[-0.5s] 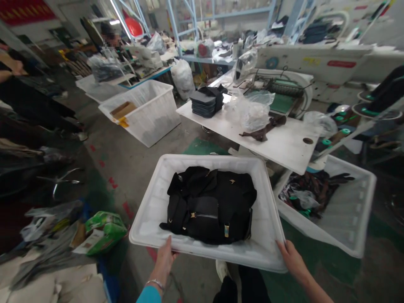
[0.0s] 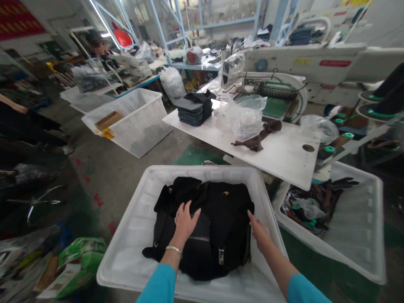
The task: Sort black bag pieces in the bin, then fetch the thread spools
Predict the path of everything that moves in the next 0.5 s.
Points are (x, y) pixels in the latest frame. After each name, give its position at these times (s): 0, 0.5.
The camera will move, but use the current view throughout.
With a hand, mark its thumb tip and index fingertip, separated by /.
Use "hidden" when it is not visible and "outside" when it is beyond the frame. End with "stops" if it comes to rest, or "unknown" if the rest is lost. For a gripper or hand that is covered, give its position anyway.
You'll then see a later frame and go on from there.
stack of black bag pieces: (211, 226) (214, 207)
left hand: (198, 210)/(190, 202) (203, 197)/(194, 196)
right hand: (248, 212)/(244, 218) (230, 202)/(227, 207)

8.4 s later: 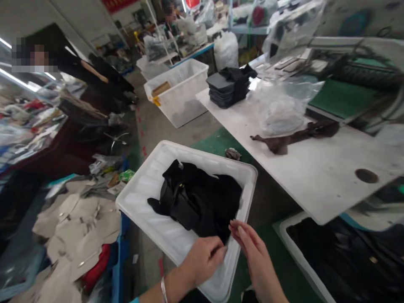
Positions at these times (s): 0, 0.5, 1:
stack of black bag pieces: (197, 200) (193, 198) (184, 190)
left hand: (225, 251)/(225, 259) (167, 183)/(164, 187) (172, 181)/(170, 185)

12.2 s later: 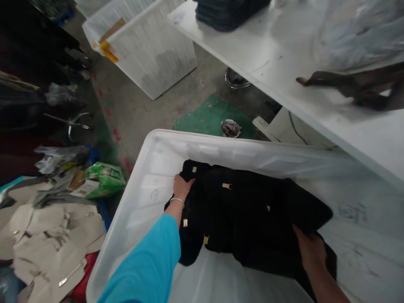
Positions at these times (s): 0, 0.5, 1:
stack of black bag pieces: (243, 219) (230, 214) (239, 219)
left hand: (193, 179)/(180, 176) (182, 182)/(187, 180) (227, 218)/(232, 217)

